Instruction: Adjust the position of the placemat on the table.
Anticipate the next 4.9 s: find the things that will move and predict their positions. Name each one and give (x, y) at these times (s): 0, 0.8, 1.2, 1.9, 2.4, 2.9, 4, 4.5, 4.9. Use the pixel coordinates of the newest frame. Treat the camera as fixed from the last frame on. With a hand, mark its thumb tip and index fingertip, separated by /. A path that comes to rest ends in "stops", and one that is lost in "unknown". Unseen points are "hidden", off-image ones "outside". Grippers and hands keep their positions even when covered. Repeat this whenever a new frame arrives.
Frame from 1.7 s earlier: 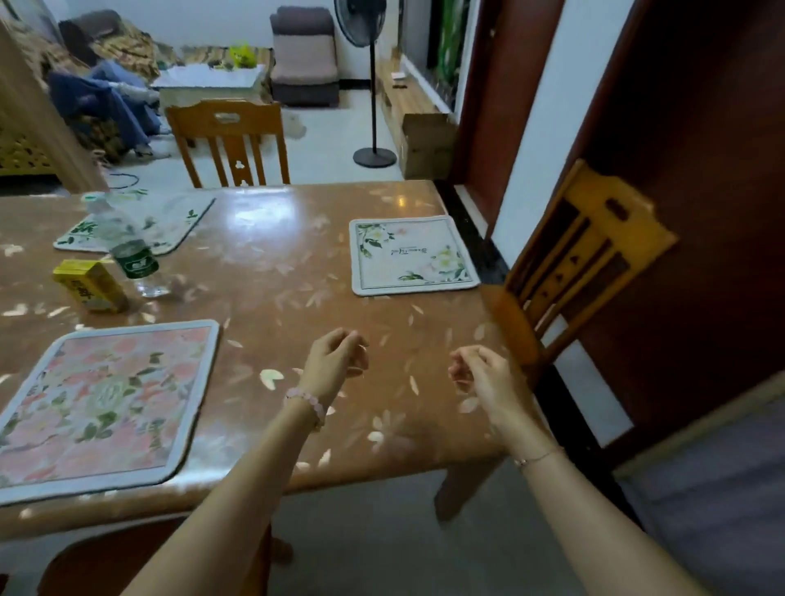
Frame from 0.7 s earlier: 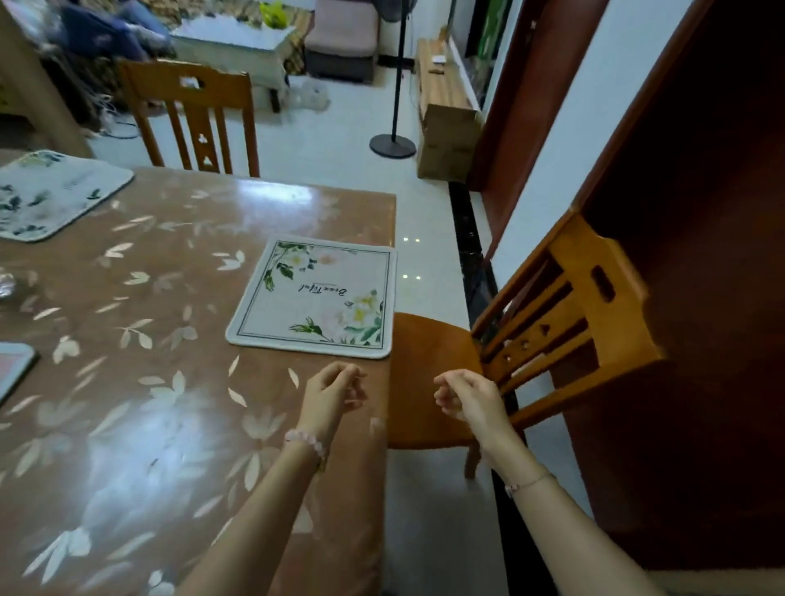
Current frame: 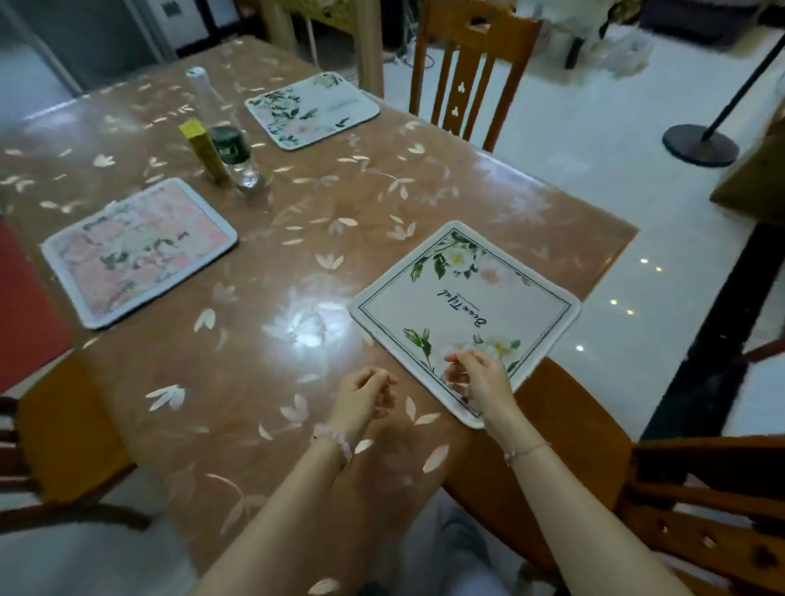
white floral placemat with dark line border: (462, 313) (462, 317) (463, 317) (454, 324) (450, 326) (444, 319) (440, 305) stops
left hand: (385, 372)/(397, 386) (413, 363)/(398, 362) (399, 346)/(382, 342) (372, 312)/(370, 306) (388, 400)/(388, 383) (394, 374)/(380, 362) (413, 342)/(403, 333) (413, 343)/(409, 335) (407, 353)/(413, 342)
right hand: (455, 355)/(445, 363) (537, 270)/(531, 261) (539, 283)/(532, 280) (548, 342)/(549, 338) (529, 261)/(520, 254) (526, 267)/(524, 256) (543, 281)/(542, 269) (543, 282)/(542, 270) (556, 286)/(555, 275)

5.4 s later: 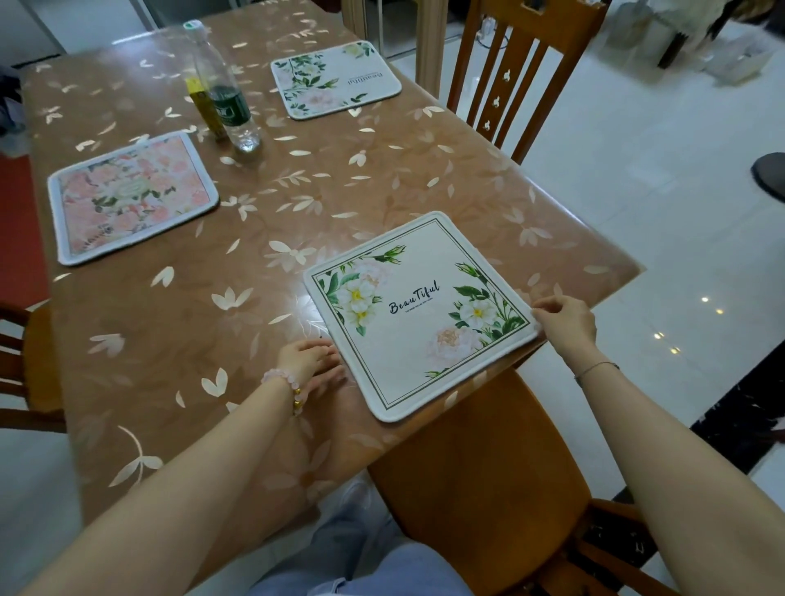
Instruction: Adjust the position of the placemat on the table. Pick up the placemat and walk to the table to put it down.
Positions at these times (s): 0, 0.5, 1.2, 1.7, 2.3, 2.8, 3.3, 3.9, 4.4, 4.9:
left hand: (327, 353)/(335, 348) (289, 357)/(301, 365) outside outside outside outside outside outside outside outside
right hand: (535, 308)/(532, 307) (466, 311)/(456, 324) outside outside outside outside outside outside outside outside

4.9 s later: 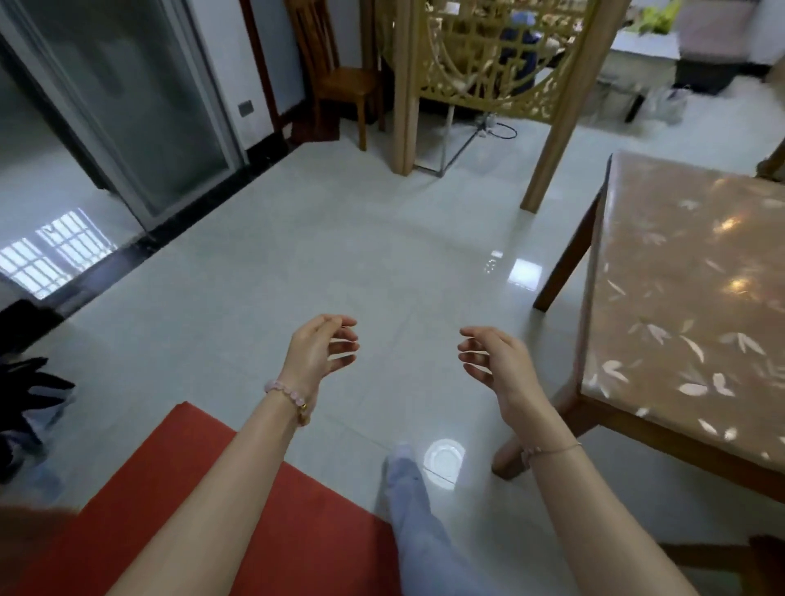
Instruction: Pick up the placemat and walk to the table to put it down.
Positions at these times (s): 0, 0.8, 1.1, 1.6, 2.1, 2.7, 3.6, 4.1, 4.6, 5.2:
left hand: (339, 320)/(356, 325) (449, 135)/(457, 136) (463, 100)/(470, 101) (515, 79)/(520, 81) (606, 44)/(610, 45) (713, 50)/(712, 50) outside outside unknown
right hand: (470, 331)/(458, 331) (533, 157)/(525, 155) (532, 128)/(525, 124) (572, 100)/(566, 97) (649, 68)/(642, 66) (722, 76)/(716, 72) outside outside unknown

